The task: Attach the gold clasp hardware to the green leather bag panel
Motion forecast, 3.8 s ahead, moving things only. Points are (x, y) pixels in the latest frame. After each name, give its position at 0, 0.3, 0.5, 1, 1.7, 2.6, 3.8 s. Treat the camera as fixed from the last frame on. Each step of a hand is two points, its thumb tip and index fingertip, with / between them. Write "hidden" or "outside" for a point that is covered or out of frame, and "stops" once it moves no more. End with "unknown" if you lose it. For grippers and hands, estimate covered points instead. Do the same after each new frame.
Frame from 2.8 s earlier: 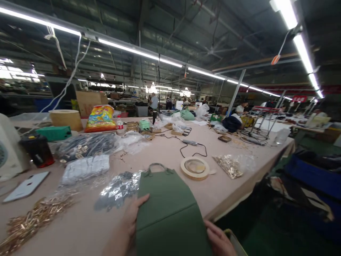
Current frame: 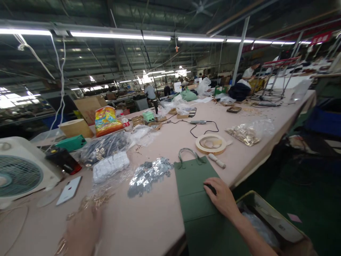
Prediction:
green leather bag panel: (201, 203) (201, 203) (201, 203) (201, 203) (201, 203) (200, 193) (208, 193)
gold clasp plate: hidden hidden hidden (203, 180) (201, 179) (199, 163) (187, 166)
right hand: (206, 187)/(204, 185) (206, 186)/(203, 184) (204, 185)/(202, 181) (204, 182)/(201, 177) (206, 180)/(202, 177) (200, 165)/(200, 165) (187, 167)/(186, 164)

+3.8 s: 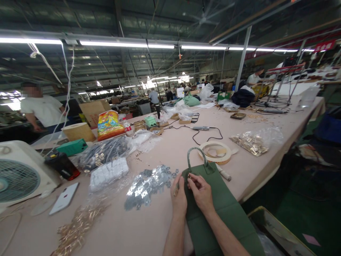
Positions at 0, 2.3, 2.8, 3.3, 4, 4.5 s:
green leather bag panel: (213, 212) hidden (206, 199) (217, 201) (209, 203) (210, 201)
small gold fitting: hidden hidden hidden (175, 170) (210, 170) (210, 169)
right hand: (189, 179)/(188, 175) (70, 252)/(76, 251) (79, 242)/(83, 239) (174, 173)/(172, 171) (211, 172)/(209, 171) (211, 169)/(210, 169)

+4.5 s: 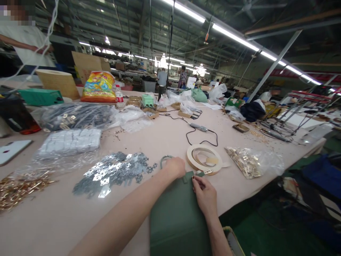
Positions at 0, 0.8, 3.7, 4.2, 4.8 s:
green leather bag panel: (178, 217) (176, 217) (184, 229) stops
left hand: (186, 171)/(181, 168) (187, 171)/(181, 173) (7, 189)/outside (14, 190)/(12, 189) outside

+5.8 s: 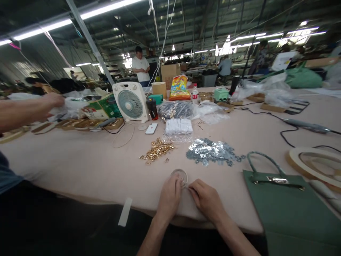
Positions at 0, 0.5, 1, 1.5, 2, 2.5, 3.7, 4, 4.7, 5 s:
thin white tape ring: (180, 178) (191, 180) (191, 178) (192, 179) (174, 172) stops
gold pronged clasp piece: hidden hidden hidden (210, 180) (210, 180) (210, 180) outside outside outside outside
left hand: (179, 181)/(182, 178) (189, 180)/(193, 183) (209, 187)/(215, 183) (215, 196)/(214, 198) (195, 183)/(196, 177) (202, 180)/(207, 172) outside outside outside outside
right hand: (191, 188)/(190, 192) (210, 199)/(208, 203) (216, 196)/(215, 200) (220, 197)/(216, 199) (245, 205)/(243, 207) (270, 201)/(262, 204) outside outside outside outside

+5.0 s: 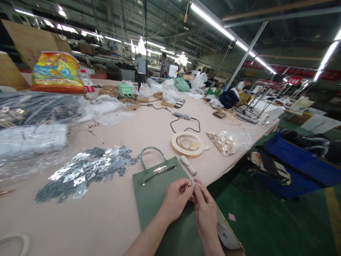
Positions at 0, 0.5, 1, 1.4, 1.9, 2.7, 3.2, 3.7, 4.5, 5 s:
gold pronged clasp piece: (189, 185) (189, 186) (191, 188) (190, 189) (189, 189) (189, 192) (193, 192) (194, 190) (195, 190) (197, 191)
left hand: (195, 187)/(194, 192) (195, 188)/(195, 193) (197, 190)/(201, 190) (197, 190)/(201, 193) (196, 191)/(200, 194) (194, 199)/(199, 188) (195, 197)/(196, 182) (198, 196)/(198, 188) (195, 192)/(198, 185) (197, 195)/(199, 191)
right hand: (197, 188)/(194, 183) (197, 186)/(195, 184) (197, 187)/(196, 187) (196, 186)/(194, 188) (199, 185)/(197, 181) (196, 195)/(187, 190) (196, 190)/(191, 188) (200, 188)/(194, 186) (200, 196)/(199, 189) (201, 194)/(199, 193)

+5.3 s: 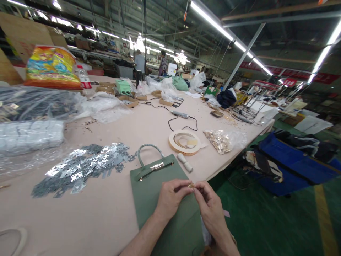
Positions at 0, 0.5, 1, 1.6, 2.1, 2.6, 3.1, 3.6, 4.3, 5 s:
green leather bag panel: (164, 205) (164, 205) (164, 205) (164, 205) (164, 205) (164, 205) (164, 205) (164, 205) (164, 205) (161, 196)
gold clasp plate: (157, 166) (157, 166) (157, 166) (157, 166) hidden hidden hidden (152, 184) (139, 176) (129, 179)
gold pronged clasp piece: (191, 186) (190, 186) (192, 188) (186, 194) (175, 168) (157, 169) stops
left hand: (192, 188)/(192, 184) (193, 187)/(191, 184) (193, 191)/(193, 186) (191, 200)/(189, 187) (164, 189)/(170, 180) (166, 193)/(170, 183) (165, 193)/(168, 185) (151, 189)/(146, 180) (143, 172)/(139, 165) (143, 169)/(148, 170)
right hand: (195, 189)/(193, 190) (196, 190)/(193, 193) (197, 187)/(193, 189) (190, 191)/(186, 192) (174, 171)/(175, 164) (159, 170)/(157, 168) stops

